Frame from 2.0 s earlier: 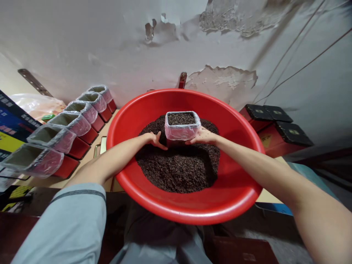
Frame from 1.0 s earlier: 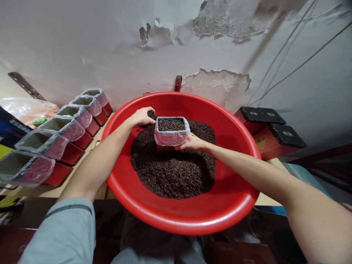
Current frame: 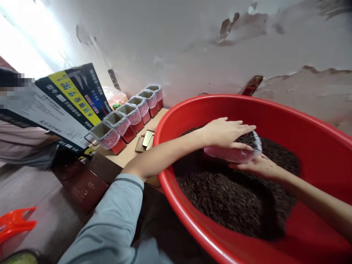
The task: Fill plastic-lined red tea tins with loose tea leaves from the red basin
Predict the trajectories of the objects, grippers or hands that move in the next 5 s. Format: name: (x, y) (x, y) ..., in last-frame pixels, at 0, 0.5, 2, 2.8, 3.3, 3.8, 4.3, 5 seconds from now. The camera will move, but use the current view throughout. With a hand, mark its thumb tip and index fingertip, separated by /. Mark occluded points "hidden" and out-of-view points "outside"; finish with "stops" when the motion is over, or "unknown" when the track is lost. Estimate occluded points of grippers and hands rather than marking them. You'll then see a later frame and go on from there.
left hand: (245, 148)/(255, 132) (230, 157)/(246, 126) (233, 154)/(239, 129) (222, 125)/(225, 115) (215, 139)/(222, 125) (244, 126)/(250, 126) unknown

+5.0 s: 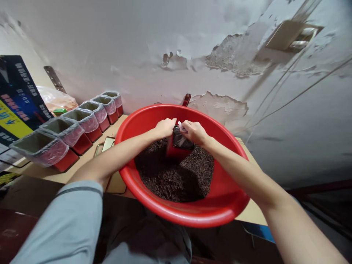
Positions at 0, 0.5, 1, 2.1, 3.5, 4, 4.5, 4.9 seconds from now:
plastic-lined red tea tin: (179, 144) (181, 142) (185, 147) (182, 146) hidden (172, 150) (174, 151) (177, 149)
black tin lid with gold underside: hidden hidden hidden hidden hidden (70, 158) (182, 137) (183, 137)
left hand: (174, 132)/(179, 127) (185, 151)/(183, 132) (189, 156)/(183, 129) (176, 152)/(186, 133) unknown
right hand: (179, 128)/(180, 130) (182, 124)/(179, 125) (182, 126)/(189, 132) (177, 133)/(183, 137) unknown

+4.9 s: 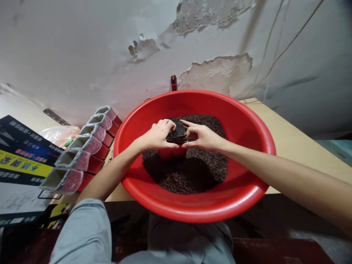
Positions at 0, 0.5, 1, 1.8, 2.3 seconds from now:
left hand: (178, 147)/(173, 132) (177, 148)/(176, 125) (180, 144)/(174, 126) (225, 163)/(227, 132) (174, 151)/(175, 119)
right hand: (182, 146)/(185, 141) (175, 152)/(169, 119) (174, 138)/(170, 123) (177, 143)/(174, 117) (180, 160)/(174, 123)

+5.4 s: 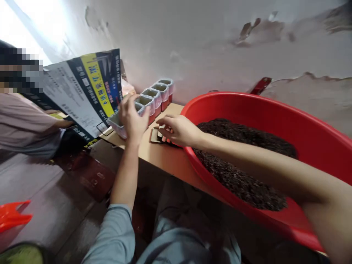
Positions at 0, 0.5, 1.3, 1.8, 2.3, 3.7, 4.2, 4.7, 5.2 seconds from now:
plastic-lined red tea tin: (121, 126) (175, 128) (237, 130) (234, 127) (231, 128) (240, 133) (238, 132) (239, 131) (236, 133)

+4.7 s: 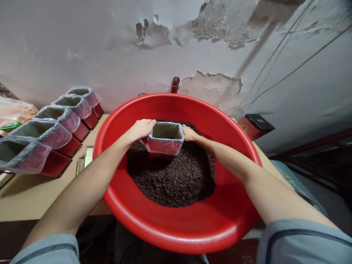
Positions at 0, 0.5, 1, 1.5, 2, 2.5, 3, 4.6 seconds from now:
right hand: (177, 139)/(175, 131) (183, 129)/(183, 120) (167, 115)/(170, 98) (169, 121)/(163, 108) (182, 151)/(191, 138) (187, 153)/(190, 140) (187, 136)/(188, 126) (173, 132)/(171, 130)

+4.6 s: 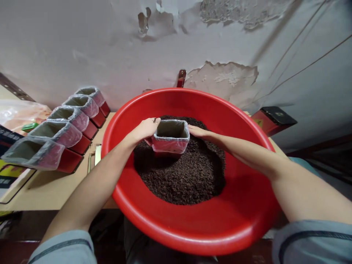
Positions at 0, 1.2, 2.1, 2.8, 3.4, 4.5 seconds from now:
left hand: (160, 119)/(160, 127) (160, 118)/(160, 126) (161, 119)/(162, 126) (160, 119)/(160, 126) (160, 120)/(161, 127) (144, 125)/(151, 119)
right hand: (179, 128)/(178, 126) (166, 111)/(172, 99) (191, 142)/(202, 137) (190, 157)/(187, 142) (192, 120)/(196, 107) (161, 128)/(159, 122)

